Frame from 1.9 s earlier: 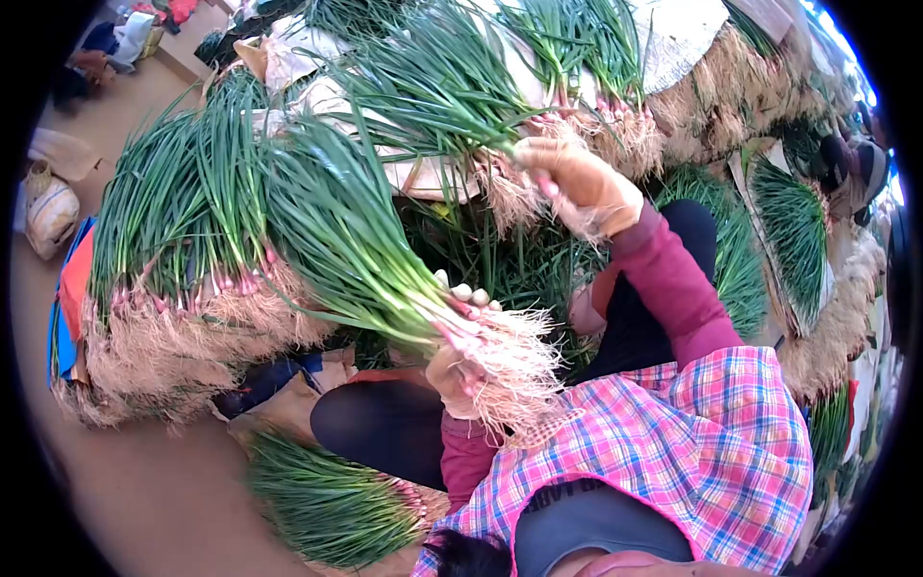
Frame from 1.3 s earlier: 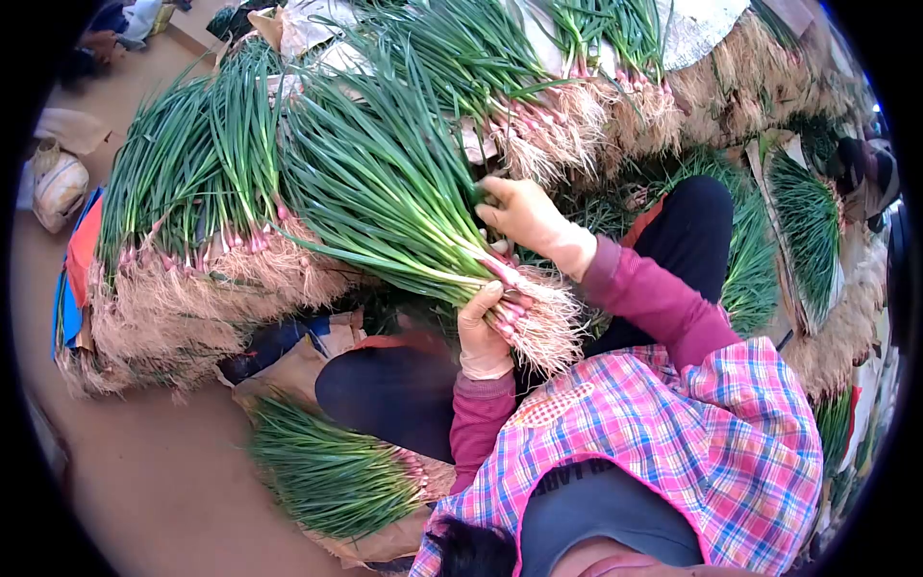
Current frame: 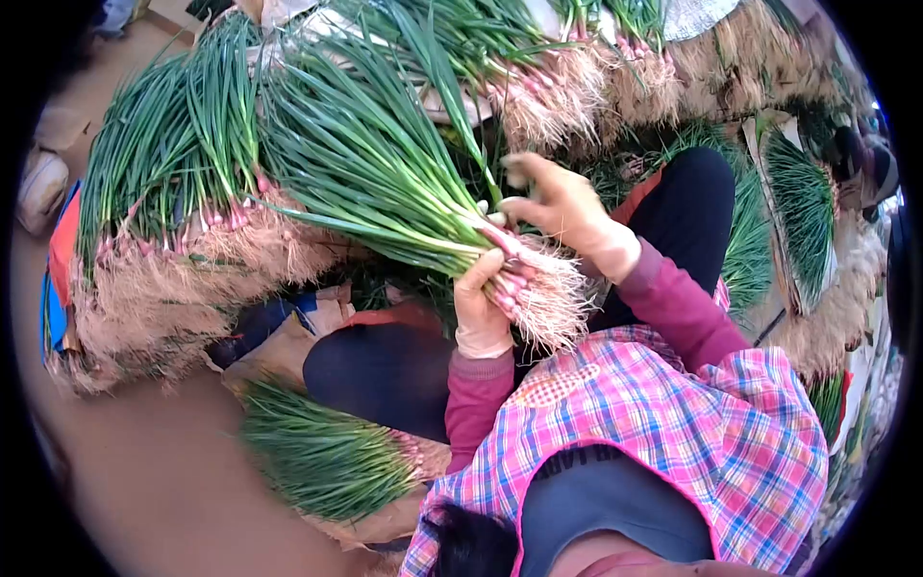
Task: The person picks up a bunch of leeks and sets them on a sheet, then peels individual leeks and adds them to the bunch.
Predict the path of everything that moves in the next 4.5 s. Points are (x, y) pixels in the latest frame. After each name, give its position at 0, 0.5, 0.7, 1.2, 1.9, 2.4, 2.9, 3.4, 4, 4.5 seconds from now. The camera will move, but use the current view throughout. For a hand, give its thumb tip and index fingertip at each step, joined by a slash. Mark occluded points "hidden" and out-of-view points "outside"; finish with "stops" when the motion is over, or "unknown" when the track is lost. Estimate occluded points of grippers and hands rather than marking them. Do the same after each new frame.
large bunch of leeks: (411, 202) (403, 203) (400, 205) (401, 185) (415, 192) (412, 198) (393, 195) (426, 182) (412, 188) (445, 168)
single leek: (476, 156) (463, 138) (347, 87) hidden hidden hidden hidden hidden hidden hidden
left hand: (497, 252)/(497, 218) (492, 259)/(493, 213) (501, 256)/(497, 211) (493, 254)/(489, 186) (485, 256)/(506, 225) (491, 257)/(508, 227) (474, 275)/(466, 195) (510, 253)/(517, 207) (469, 271)/(474, 192) (515, 232)/(536, 223)
right hand: (511, 197)/(514, 167) (483, 163)/(475, 155) (349, 65)/(338, 71) (523, 143)/(523, 131) (522, 180)/(509, 181) (499, 145)/(493, 152) (542, 48)/(544, 51) (514, 151)/(500, 157) (519, 46)/(520, 44) (527, 145)/(525, 139)

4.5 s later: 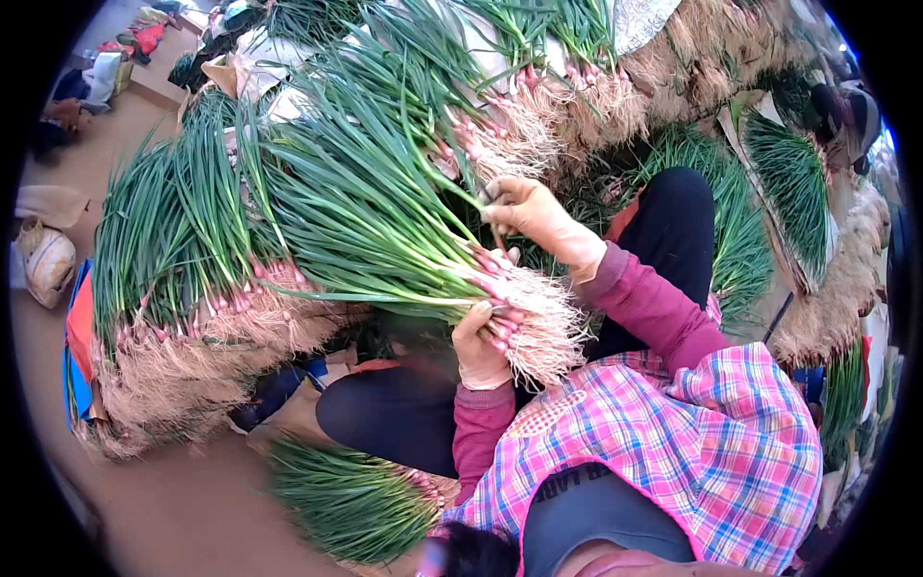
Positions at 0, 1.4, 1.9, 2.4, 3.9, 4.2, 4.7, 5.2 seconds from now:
large bunch of leeks: (408, 248) (385, 257) (372, 243) (374, 259) (382, 269) (358, 291) (388, 257) (393, 267)
single leek: hidden (453, 62) (724, 108) hidden hidden hidden hidden hidden
left hand: (480, 297)/(501, 284) (459, 324)/(463, 258) (446, 313)/(455, 249) (447, 327)/(436, 257) (452, 330)/(457, 266) (412, 345)/(415, 265) (464, 309)/(478, 257) (455, 316)/(480, 300)
right hand: (484, 208)/(483, 201) (487, 77)/(489, 77) (720, 164)/(720, 164) (480, 99)/(481, 85) (513, 185)/(512, 195) (491, 115)/(506, 119) (487, 235)/(491, 234) (471, 211)/(465, 218)

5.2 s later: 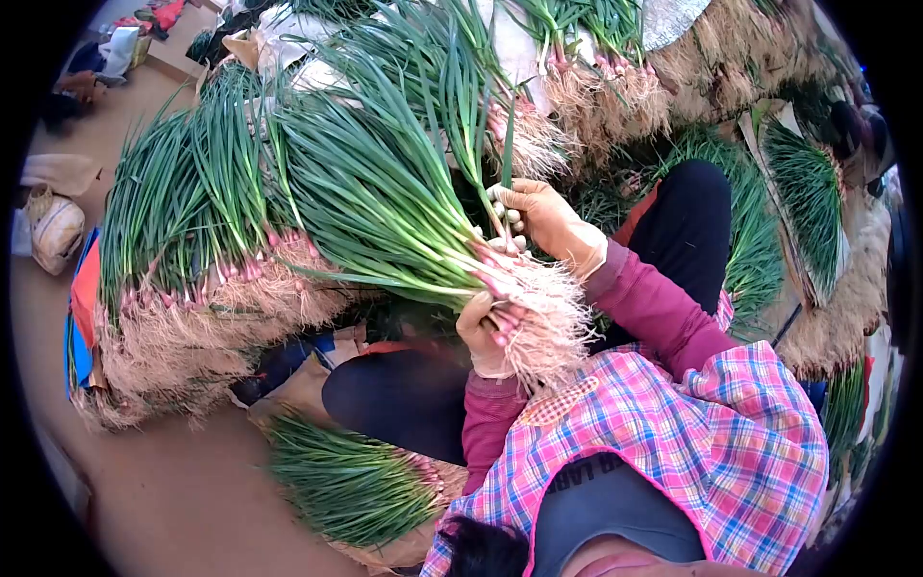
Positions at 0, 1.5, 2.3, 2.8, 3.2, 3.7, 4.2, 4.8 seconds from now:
large bunch of leeks: (415, 238) (417, 242) (88, 346) (189, 384) (275, 222) (208, 194) (362, 456) (387, 507)
left hand: (475, 292)/(502, 277) (468, 309)/(484, 234) (75, 167)/(142, 82) (169, 389)/(194, 267) (279, 395)/(312, 285) (132, 405)/(150, 313) outside (418, 505)/(424, 486)
right hand: (497, 188)/(490, 195) (514, 203)/(504, 198) (404, 45)/outside (526, 92)/(508, 102) (672, 124)/(632, 141) (560, 361)/(548, 345) outside (421, 501)/(390, 479)

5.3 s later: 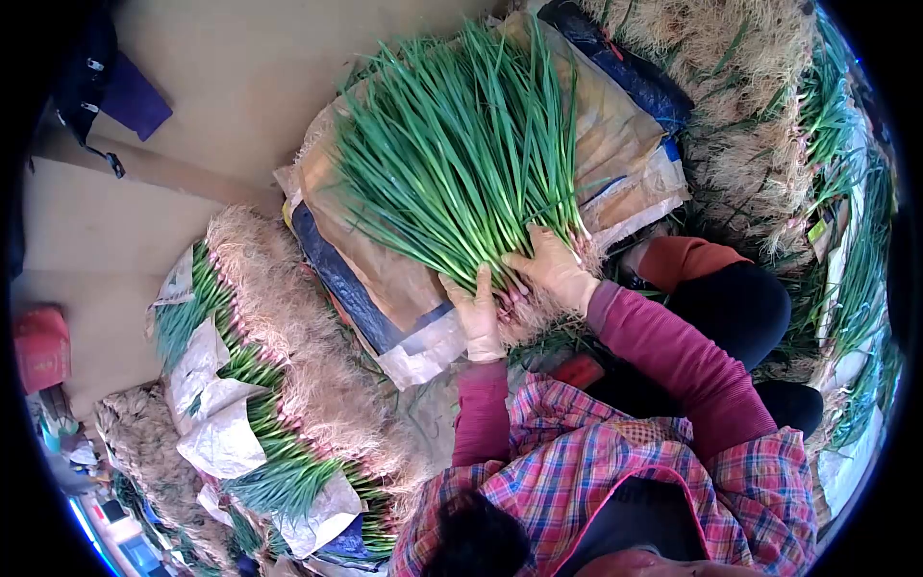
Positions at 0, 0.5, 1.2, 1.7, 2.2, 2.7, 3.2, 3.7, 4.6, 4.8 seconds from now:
large bunch of leeks: (454, 202) (455, 194) (461, 189) (464, 190) (464, 189) (454, 199) (497, 166) stops
small bunch of leeks: hidden hidden hidden hidden hidden hidden hidden (849, 318) (822, 337) (809, 333)
left hand: (482, 264)/(446, 257) (527, 250)/(446, 255) (526, 251)/(452, 249) (519, 251)/(456, 249) (523, 255)/(453, 247) (520, 251)/(444, 250) (428, 232)/(409, 234) (811, 332)/(830, 317) (805, 354)/(801, 356) (796, 356)/(797, 351)
right hand: (509, 253)/(530, 229) (524, 178)/(526, 177) (519, 232)/(527, 222) (516, 246)/(520, 226) (546, 249)/(534, 237) (708, 191)/(705, 170) (699, 316)/(704, 308) (816, 340)/(818, 341) (795, 382)/(799, 378) (801, 364)/(801, 362)

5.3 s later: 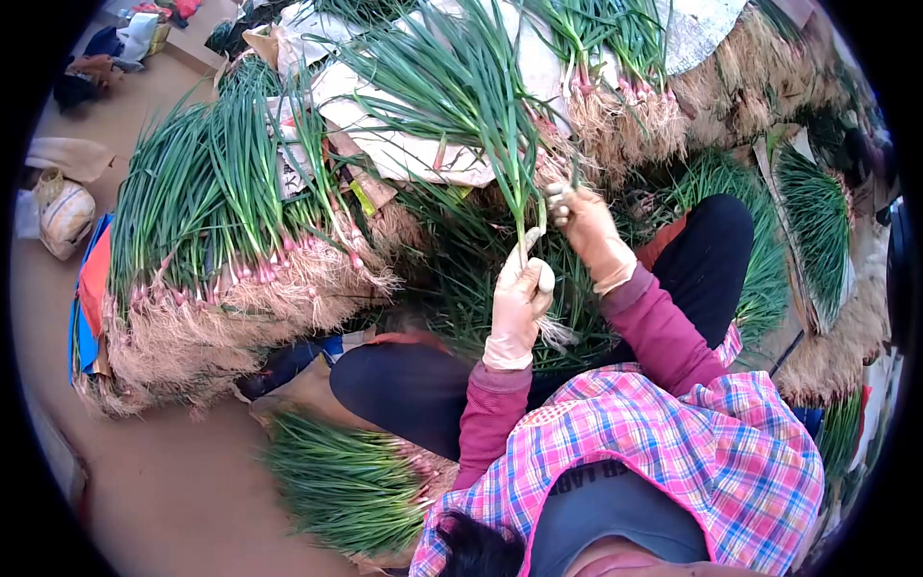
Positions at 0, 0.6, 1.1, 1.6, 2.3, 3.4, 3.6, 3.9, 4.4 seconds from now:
small bunch of leeks: (516, 202) (509, 174) (481, 190) (502, 194) (419, 214) (478, 215) (486, 218) (495, 217) (487, 211)
left hand: (534, 253)/(538, 229) (528, 253)/(535, 233) (506, 260)/(529, 263) (510, 263)/(525, 270) (465, 270)/(486, 264) (514, 251)/(504, 246) (533, 260)/(515, 255) (524, 262)/(512, 256) (505, 277)/(514, 262)
right hand: (554, 186)/(541, 189) (564, 177)/(547, 179) (499, 207)/(492, 216) (516, 203)/(514, 208) (564, 254)/(554, 234) (531, 224)/(527, 232) (522, 221)/(515, 224) (528, 209)/(519, 219) (517, 213)/(497, 227)

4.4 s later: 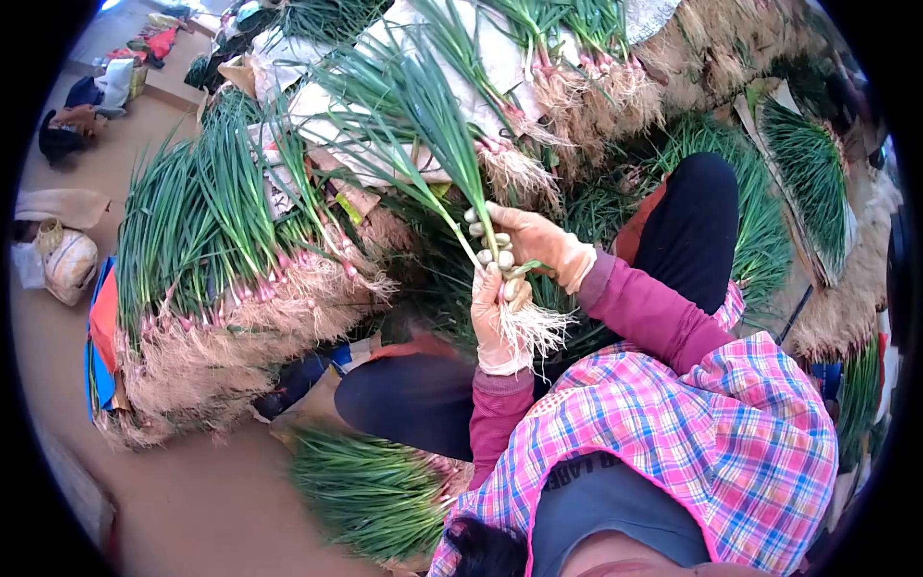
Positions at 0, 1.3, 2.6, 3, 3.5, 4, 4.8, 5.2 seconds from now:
small bunch of leeks: (461, 202) (458, 217) (431, 234) (414, 250) (385, 250) (406, 246) (395, 245) (384, 241)
pink-bulbed leek: hidden hidden (434, 125) (434, 125) (434, 125) (434, 125) (405, 182) hidden
left hand: (486, 264)/(492, 247) (530, 243)/(521, 239) (492, 254)/(486, 241) (475, 271)/(474, 257) (456, 251)/(445, 252) (469, 256)/(463, 249) (472, 266)/(463, 255) (455, 268)/(455, 253)
right hand: (490, 200)/(473, 216) (539, 201)/(536, 199) (494, 210)/(482, 219) (477, 192)/(472, 197) (466, 206)/(473, 197) (454, 214)/(446, 219) (422, 214)/(406, 209) (334, 206)/(335, 177)

